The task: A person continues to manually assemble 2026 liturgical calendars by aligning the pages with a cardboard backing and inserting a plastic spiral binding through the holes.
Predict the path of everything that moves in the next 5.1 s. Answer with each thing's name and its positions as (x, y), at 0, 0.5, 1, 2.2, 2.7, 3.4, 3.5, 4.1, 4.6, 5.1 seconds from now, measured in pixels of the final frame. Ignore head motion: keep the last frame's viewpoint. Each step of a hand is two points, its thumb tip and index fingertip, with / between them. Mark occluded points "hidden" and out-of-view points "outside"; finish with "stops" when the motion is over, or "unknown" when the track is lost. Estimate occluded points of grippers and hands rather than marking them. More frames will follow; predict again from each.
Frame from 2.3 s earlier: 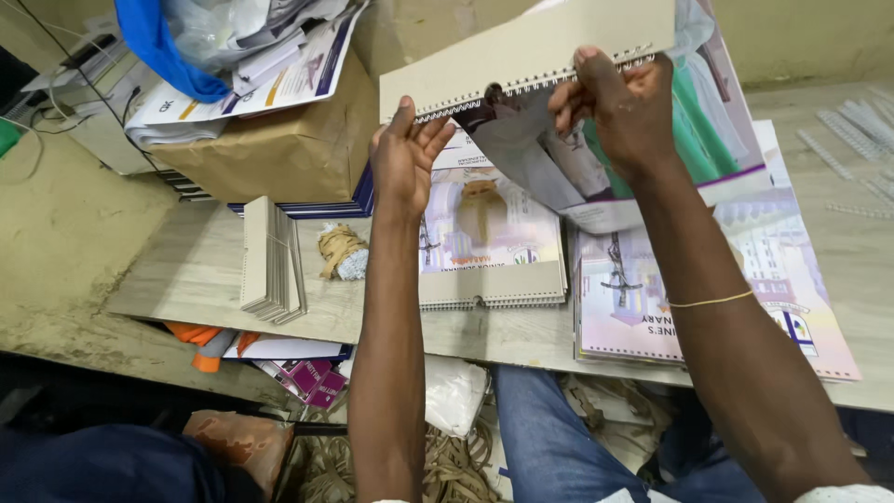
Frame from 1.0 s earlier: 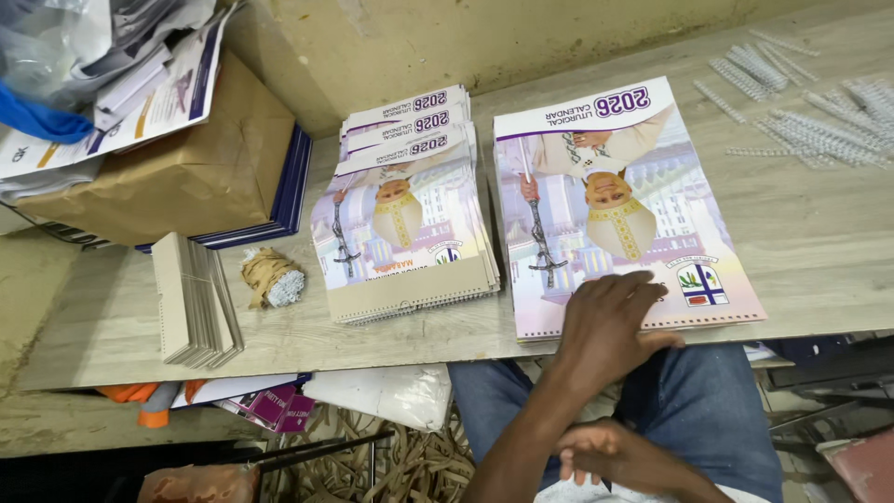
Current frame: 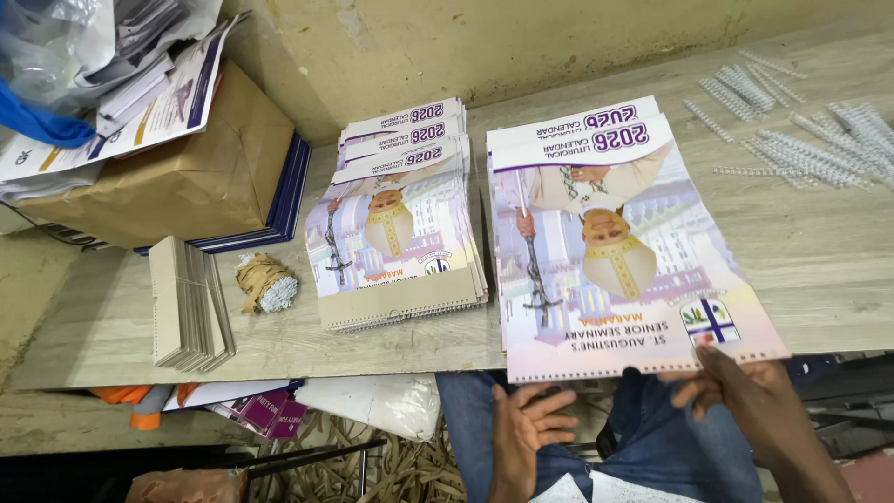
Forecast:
2026 calendar page set: (617, 245) (610, 268) (617, 260) (603, 259) (604, 260) (611, 253) stops
punched cardboard strip: (712, 258) outside (741, 269) (640, 373) (640, 374) (652, 375) (653, 376) (662, 372) (663, 369) (667, 362)
white spiral binding: hidden hidden hidden hidden hidden (761, 165) (755, 154) (661, 282) (570, 404) (592, 392)
left hand: (508, 400)/(556, 401) (515, 405)/(538, 418) (541, 401)/(554, 406) (520, 395)/(532, 397) (520, 398)/(529, 393) (517, 403)/(530, 401) (519, 402)/(531, 405) (527, 401)/(542, 408) (543, 403)/(552, 403) (550, 402)/(550, 399)

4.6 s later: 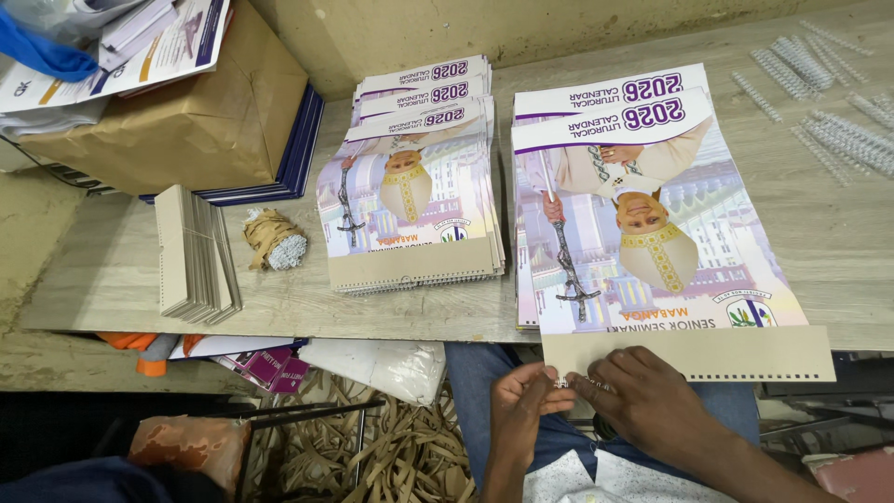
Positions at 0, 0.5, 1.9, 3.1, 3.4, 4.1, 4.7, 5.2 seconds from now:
2026 calendar page set: (650, 232) (650, 230) (631, 225) (625, 235) (628, 238) (629, 241) (625, 231) (640, 246)
punched cardboard strip: (684, 355) (689, 347) (664, 340) (644, 349) (646, 350) (648, 354) (633, 342) (653, 365)
white spiral binding: (584, 383) (608, 371) (594, 373) (574, 376) (576, 379) (582, 381) (569, 367) (582, 389)
white spiral binding: hidden hidden (817, 148) (689, 377) (691, 377) (723, 377) (699, 363) (713, 395)
left hand: (555, 379)/(563, 379) (563, 379)/(562, 375) (579, 366)/(591, 389) (629, 364)/(646, 391) (630, 364)/(651, 393) (663, 378)/(663, 389) (651, 368)/(644, 385) (555, 374)/(549, 400)
right hand: (591, 402)/(575, 385) (617, 380)/(607, 396) (804, 164)/(803, 172) (707, 407)/(662, 380) (703, 409)/(663, 378) (683, 390)/(670, 409) (737, 345)/(731, 373) (709, 383)/(691, 418)

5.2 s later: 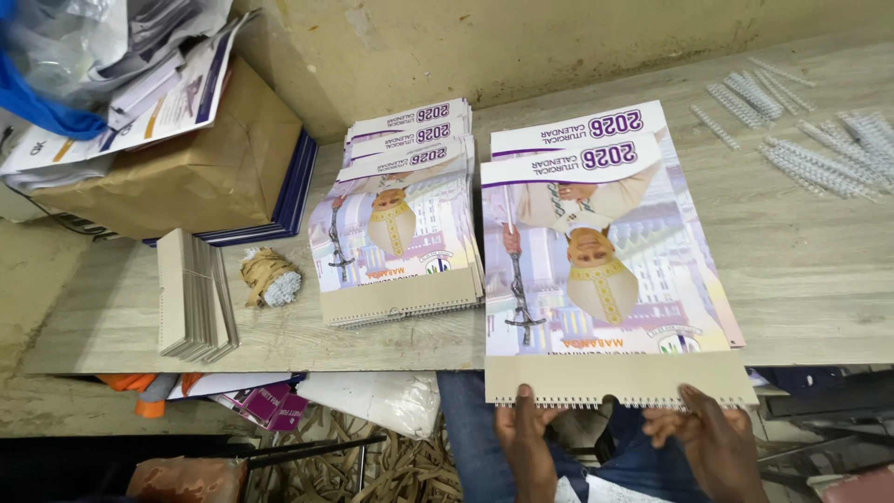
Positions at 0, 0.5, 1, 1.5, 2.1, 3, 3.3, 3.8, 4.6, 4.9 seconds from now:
2026 calendar page set: (596, 265) (415, 174) (387, 229) (395, 225) stops
punched cardboard strip: (617, 379) (407, 307) (383, 294) (398, 288) stops
white spiral binding: (549, 404) (358, 331) (355, 315) stops
white spiral binding: (677, 405) (487, 324) (439, 301) stops
left hand: (532, 392)/(529, 419) (347, 320)/(327, 338) (347, 311)/(354, 347) (641, 358)/(625, 326) (628, 340)/(611, 344) (579, 297)/(576, 317) (618, 266)/(626, 281) (604, 268)/(611, 285) (592, 260)/(602, 284) (592, 258)/(593, 291)
right hand: (681, 395)/(666, 431) (498, 319)/(483, 366) (448, 314)/(436, 322) (539, 453)/(528, 461) (661, 308)/(639, 344) (689, 316)/(666, 344) (658, 373)/(645, 297) (688, 335)/(675, 337) (641, 374)/(691, 295) (650, 361)/(676, 368)

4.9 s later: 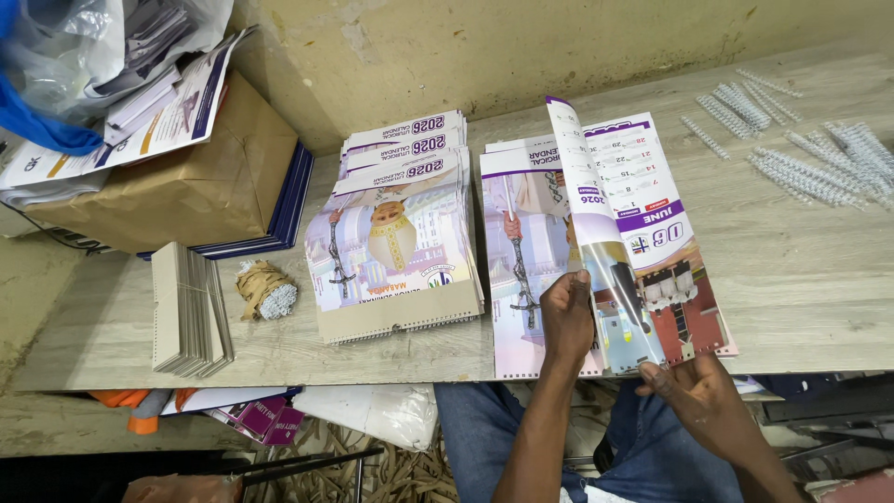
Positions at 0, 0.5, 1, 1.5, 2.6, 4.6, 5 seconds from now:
2026 calendar page set: (594, 249) (594, 244) (596, 260) (592, 260) (590, 251) (586, 279) (591, 272)
left hand: (586, 276)/(588, 308) (615, 377)/(621, 454) (509, 386)/(514, 384) (518, 396)/(523, 391) (482, 300)/(462, 335) (506, 398)/(517, 396) (517, 392)/(526, 393)
right hand: (646, 378)/(672, 384) (661, 352)/(656, 334) (669, 372)/(669, 341) (659, 383)/(665, 348) (698, 266)/(691, 286) (885, 221)/outside (629, 230)/(620, 197)

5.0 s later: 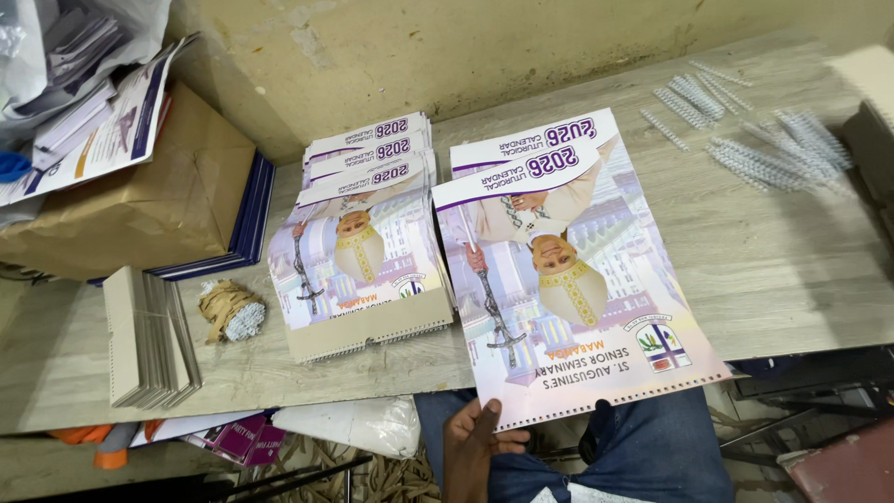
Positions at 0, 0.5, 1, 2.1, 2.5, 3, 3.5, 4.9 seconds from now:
punched cardboard strip: (869, 81) (610, 380) (597, 387) (622, 393) (624, 395) (622, 392) (617, 391) (623, 385)
white spiral binding: hidden hidden hidden (696, 75) (749, 204) (742, 241) (732, 303) (556, 443)
left hand: (498, 405)/(508, 404) (487, 415)/(501, 428) (492, 422)/(501, 412) (497, 425)/(497, 417) (499, 428)/(501, 417) (501, 427)/(502, 420) (501, 423)/(503, 411) (504, 425)/(508, 412)
right hand: (600, 234)/(589, 200) (687, 406)/(651, 344) (677, 413)/(639, 352) (691, 94)/(690, 88) (737, 207)/(729, 198) (681, 250)/(708, 269) (712, 319)/(689, 297) (546, 455)/(567, 483)

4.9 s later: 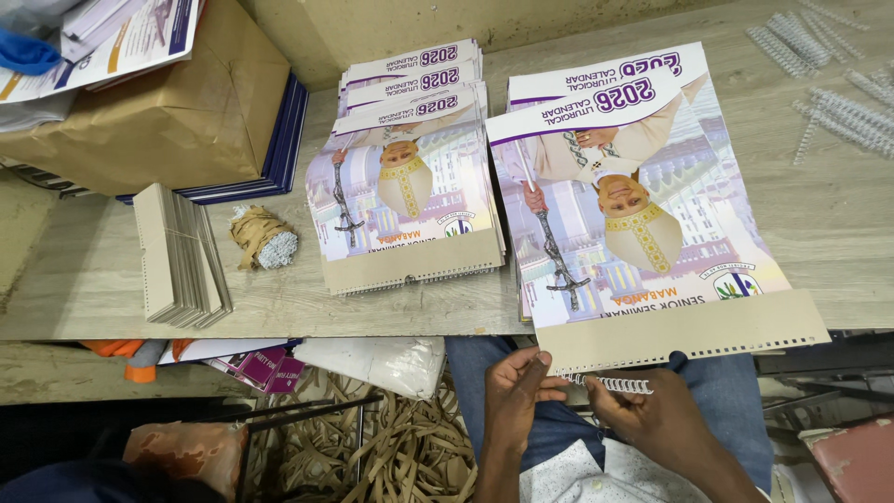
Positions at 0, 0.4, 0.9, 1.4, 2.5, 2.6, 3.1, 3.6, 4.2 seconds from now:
punched cardboard strip: (680, 333) (680, 331) (679, 330) (678, 326) (660, 330) (659, 328) (649, 333) stops
white spiral binding: (605, 383) (599, 379) (611, 368) (598, 363) (589, 364) (590, 363) (576, 366) stops
white spiral binding: (806, 140) (806, 140) (806, 140) (806, 140) (806, 140) (806, 140) (843, 233) (718, 365) (724, 357)
left hand: (549, 362)/(549, 352) (548, 363)/(550, 352) (562, 372)/(555, 354) (566, 368)/(561, 362) (591, 355)/(615, 390) (589, 358)/(611, 393) (583, 356)/(605, 388) (653, 355)/(659, 369) (671, 362)/(664, 388)
right hand: (593, 393)/(614, 421) (589, 387)/(598, 401) (591, 388)/(594, 412) (636, 363)/(629, 382) (792, 198)/(789, 245) (778, 139)/(819, 176) (836, 246)/(841, 279) (675, 378)/(676, 406) (685, 358)/(689, 394)

